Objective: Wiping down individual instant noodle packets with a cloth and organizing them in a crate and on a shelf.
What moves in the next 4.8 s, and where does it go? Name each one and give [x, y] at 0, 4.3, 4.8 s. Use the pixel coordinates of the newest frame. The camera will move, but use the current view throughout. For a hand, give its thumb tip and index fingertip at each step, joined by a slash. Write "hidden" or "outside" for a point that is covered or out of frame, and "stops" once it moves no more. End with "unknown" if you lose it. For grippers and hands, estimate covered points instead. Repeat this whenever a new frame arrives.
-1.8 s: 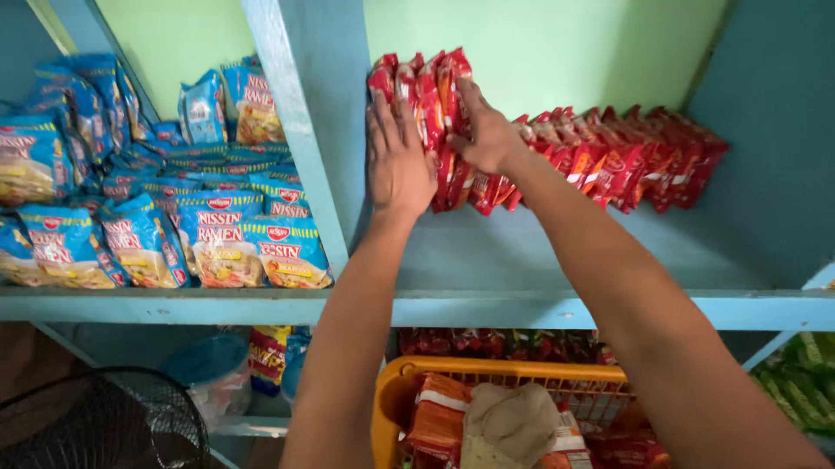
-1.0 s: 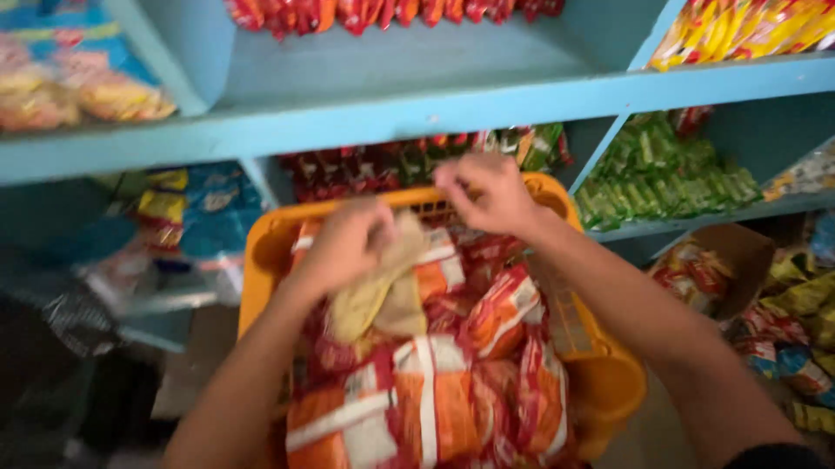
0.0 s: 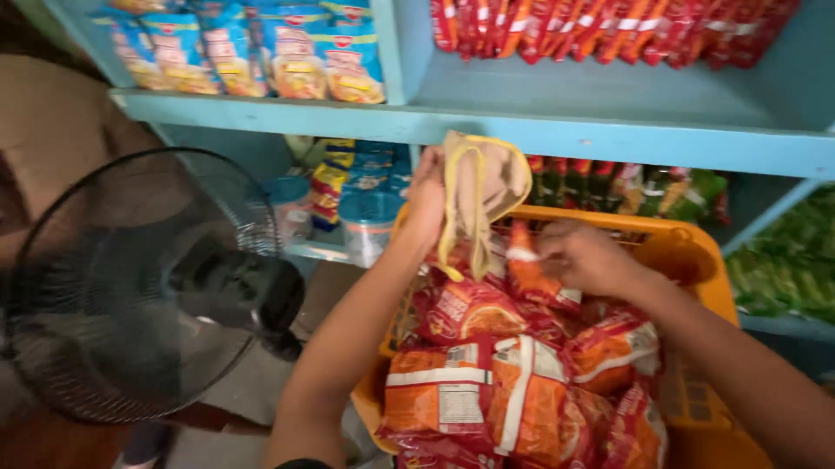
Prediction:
beige cloth with yellow trim: [480, 195] [513, 227] [514, 184]
left hand: [443, 155]/[450, 159] [515, 179]/[528, 170] [518, 198]/[511, 151]

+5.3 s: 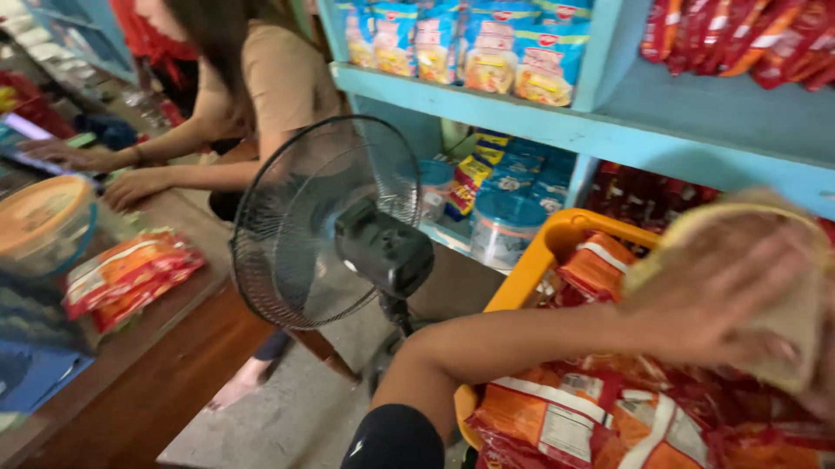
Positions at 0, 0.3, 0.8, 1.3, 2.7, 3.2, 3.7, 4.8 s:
beige cloth with yellow trim: [750, 287] [742, 288] [778, 303] [804, 363] [787, 360] [738, 308] [708, 298] [686, 279]
red Pancit Canton noodle packet: hidden [817, 258] [824, 289] [788, 277] [821, 285] [791, 322] [776, 327] [786, 306]
left hand: [782, 349]/[800, 255] [777, 364]/[787, 255] [801, 339]/[819, 248] [818, 430]/outside [797, 421]/outside [739, 257]/[753, 220] [721, 238]/[710, 254] [699, 233]/[701, 213]

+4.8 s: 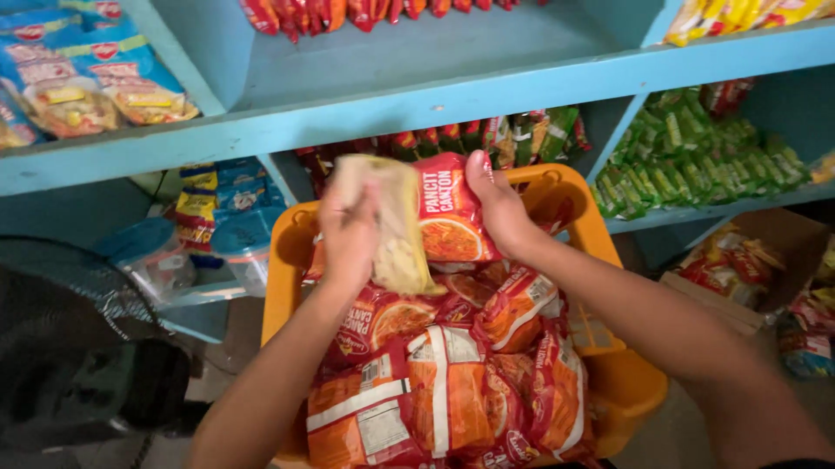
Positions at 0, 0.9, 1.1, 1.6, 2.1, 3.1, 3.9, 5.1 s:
beige cloth with yellow trim: [389, 224] [442, 217] [418, 234] [407, 227] [464, 238] [406, 224] [463, 240] [476, 263]
red Pancit Canton noodle packet: [450, 211] [466, 208] [458, 222] [447, 230] [447, 195] [444, 232] [455, 180] [463, 180]
left hand: [374, 183]/[369, 165] [464, 234]/[446, 173] [412, 205]/[426, 192] [407, 196]/[401, 193] [482, 272]/[489, 220] [398, 208]/[403, 185] [477, 287]/[496, 242] [485, 319]/[512, 270]
right hand: [469, 155]/[451, 181] [470, 160]/[451, 199] [446, 188]/[453, 243] [457, 185]/[448, 233] [498, 158]/[475, 177] [441, 197]/[454, 235] [498, 146]/[478, 153] [513, 148]/[488, 155]

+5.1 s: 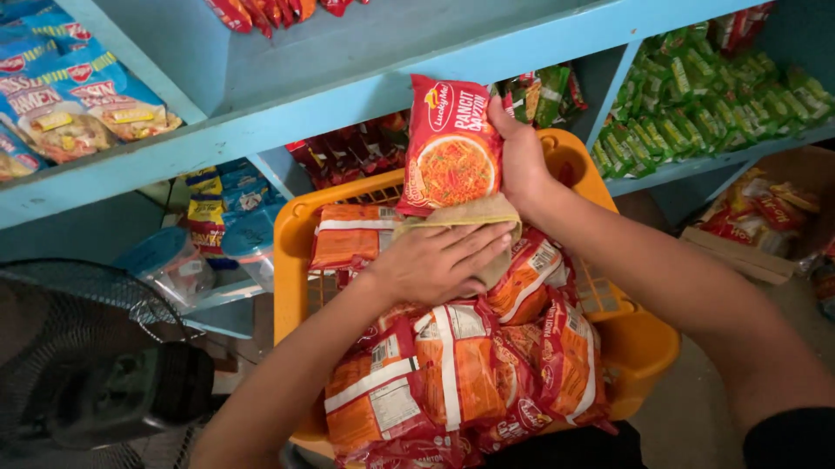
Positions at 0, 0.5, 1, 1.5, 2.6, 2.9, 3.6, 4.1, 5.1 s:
beige cloth with yellow trim: [472, 234] [446, 207] [420, 201] [468, 234] [399, 243] [395, 248] [465, 229] stops
red Pancit Canton noodle packet: [451, 147] [436, 151] [452, 183] [445, 155] [426, 217] [424, 230] [426, 156] [437, 153] [445, 160]
left hand: [487, 292]/[510, 238] [457, 234]/[441, 160] [398, 189]/[384, 133] [467, 255]/[487, 216] [388, 223]/[396, 186] [408, 218]/[388, 200] [474, 256]/[477, 194] [467, 238]/[478, 199] [470, 241]/[484, 216]
right hand: [500, 105]/[475, 116] [466, 119]/[459, 149] [436, 162]/[440, 192] [493, 105]/[460, 126] [405, 216]/[442, 234] [406, 227]/[434, 237] [476, 113]/[458, 152] [487, 110]/[461, 134] [500, 106]/[456, 134]

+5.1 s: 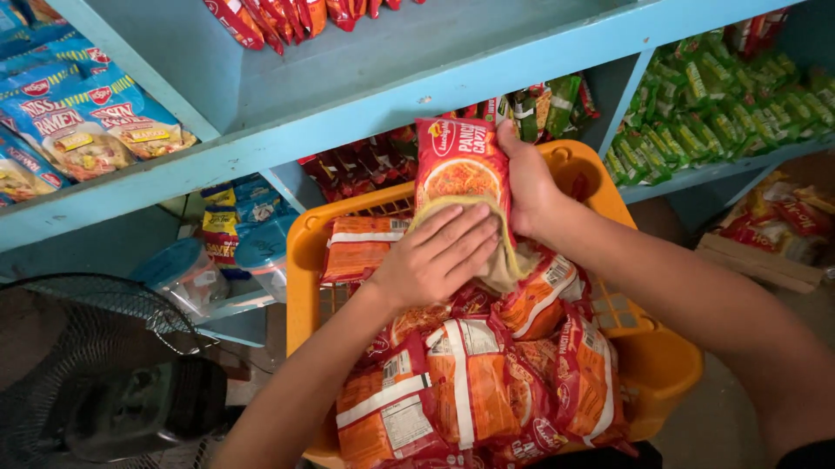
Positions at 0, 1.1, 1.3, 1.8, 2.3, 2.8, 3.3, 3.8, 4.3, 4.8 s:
beige cloth with yellow trim: [480, 245] [469, 242] [480, 257] [467, 224] [408, 204] [388, 222] [416, 234] [426, 222] [407, 226] [394, 218]
red Pancit Canton noodle packet: [461, 176] [453, 180] [456, 186] [452, 165] [487, 148] [450, 191] [453, 180] [447, 194] [449, 222] [442, 215]
left hand: [487, 258]/[501, 234] [469, 239]/[488, 224] [481, 252]/[489, 250] [469, 241]/[470, 196] [394, 195]/[372, 155] [384, 182]/[376, 191] [393, 203]/[406, 205] [416, 201]/[398, 163] [411, 204]/[400, 183] [388, 198]/[377, 178]
right hand: [516, 123]/[472, 150] [507, 136]/[474, 159] [501, 132]/[475, 161] [506, 130]/[479, 152] [558, 92]/[512, 114] [503, 128]/[476, 162] [491, 119]/[470, 147] [489, 146]/[466, 185] [442, 173]/[446, 224] [447, 178]/[449, 177]

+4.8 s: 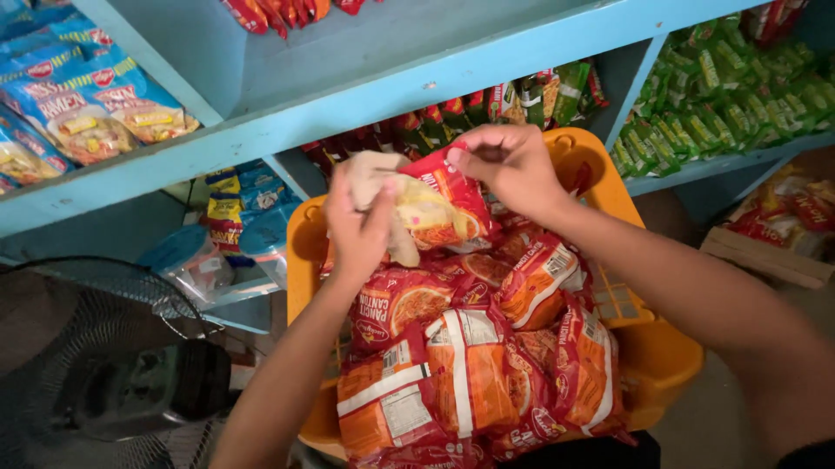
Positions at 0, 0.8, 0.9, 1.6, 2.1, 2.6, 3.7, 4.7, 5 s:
beige cloth with yellow trim: [398, 202] [410, 218] [400, 218] [417, 216] [405, 222] [415, 225] [432, 210] [453, 201] [443, 194]
red Pancit Canton noodle packet: [446, 198] [477, 188] [494, 169] [455, 223] [457, 213] [438, 227] [476, 165] [449, 160] [487, 165]
left hand: [391, 182]/[379, 161] [402, 216]/[405, 183] [394, 209]/[393, 180] [428, 227]/[425, 186] [408, 221]/[407, 176] [409, 217]/[414, 194] [504, 251]/[489, 179] [514, 281]/[533, 210] [482, 235]/[412, 143]
right hand: [451, 161]/[452, 159] [480, 140]/[477, 136] [500, 116]/[498, 117] [448, 190]/[452, 184] [457, 170]/[459, 166] [447, 215]/[429, 198] [488, 121]/[481, 158] [485, 119]/[468, 192] [507, 105]/[474, 134]

